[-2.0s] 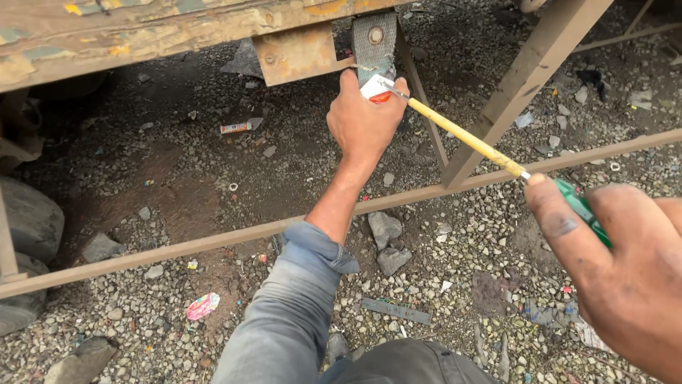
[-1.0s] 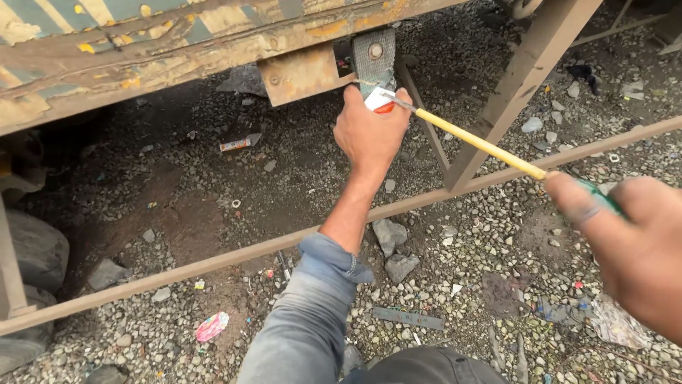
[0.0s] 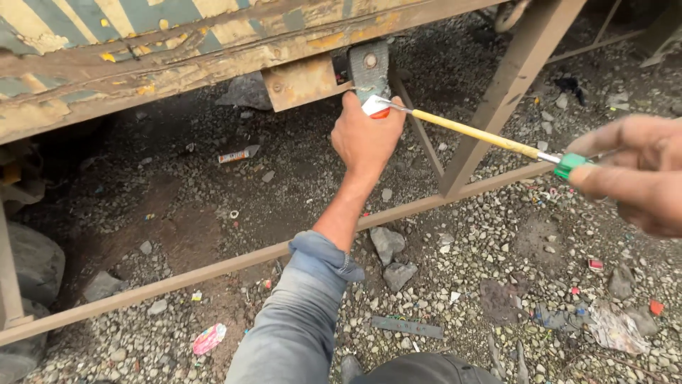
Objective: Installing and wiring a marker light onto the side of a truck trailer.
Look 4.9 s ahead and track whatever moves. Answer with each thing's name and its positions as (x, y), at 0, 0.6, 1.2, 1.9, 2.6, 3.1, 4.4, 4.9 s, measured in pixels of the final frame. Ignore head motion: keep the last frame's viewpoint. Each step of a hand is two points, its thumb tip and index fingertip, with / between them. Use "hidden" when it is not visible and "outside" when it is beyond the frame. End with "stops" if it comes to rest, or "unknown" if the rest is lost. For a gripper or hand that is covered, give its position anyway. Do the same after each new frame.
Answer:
green-handled screwdriver with yellow shaft: (514, 146) (522, 136) (514, 149) (529, 131) (527, 133) (516, 138) (518, 131) (512, 143)
red and white marker light: (376, 108) (377, 102) (376, 101) (378, 89) (375, 93) (371, 91) (378, 96) (379, 102)
left hand: (400, 97)/(365, 105) (399, 94)/(364, 98) (400, 92)/(365, 96) (403, 85)/(362, 78) (401, 86)/(364, 86) (394, 87)/(357, 89) (401, 90)/(364, 96) (403, 95)/(366, 102)
right hand: (582, 180)/(564, 165) (589, 161)/(572, 154) (582, 173)/(558, 156) (598, 158)/(574, 140) (597, 170)/(584, 142) (575, 167)/(548, 150) (582, 156)/(581, 118) (578, 172)/(563, 156)

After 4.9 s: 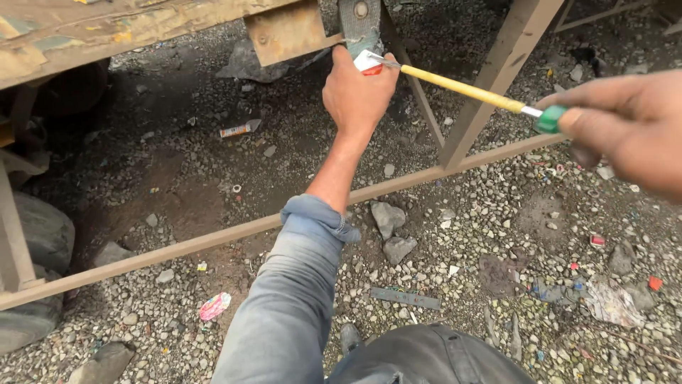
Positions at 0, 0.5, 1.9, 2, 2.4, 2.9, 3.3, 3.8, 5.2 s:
green-handled screwdriver with yellow shaft: (501, 101) (491, 105) (503, 99) (494, 107) (503, 93) (513, 85) (510, 100) (491, 109) (479, 100)
right hand: (564, 128)/(552, 114) (560, 134)/(550, 122) (563, 144)/(549, 106) (561, 154)/(538, 104) (570, 139)/(561, 95) (580, 119)/(566, 84) (580, 131)/(561, 117) (543, 160)/(539, 129) (556, 158)/(542, 108)

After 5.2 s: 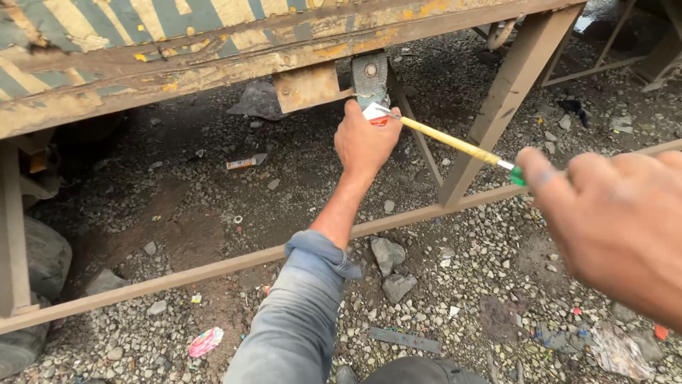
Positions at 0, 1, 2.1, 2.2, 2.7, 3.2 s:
green-handled screwdriver with yellow shaft: (480, 154) (482, 167) (484, 174) (482, 170) (483, 171) (472, 150)
red and white marker light: (376, 114) (375, 110) (371, 113) (371, 108) (369, 110) (363, 95)
left hand: (399, 110)/(365, 113) (396, 109)/(363, 112) (393, 105)/(359, 107) (393, 106)/(360, 109) (394, 106)/(359, 106) (387, 99)/(350, 99)
right hand: (551, 208)/(536, 162) (521, 216)/(513, 183) (526, 210)/(518, 182) (529, 218)/(518, 190) (528, 225)/(518, 180) (540, 217)/(505, 159)

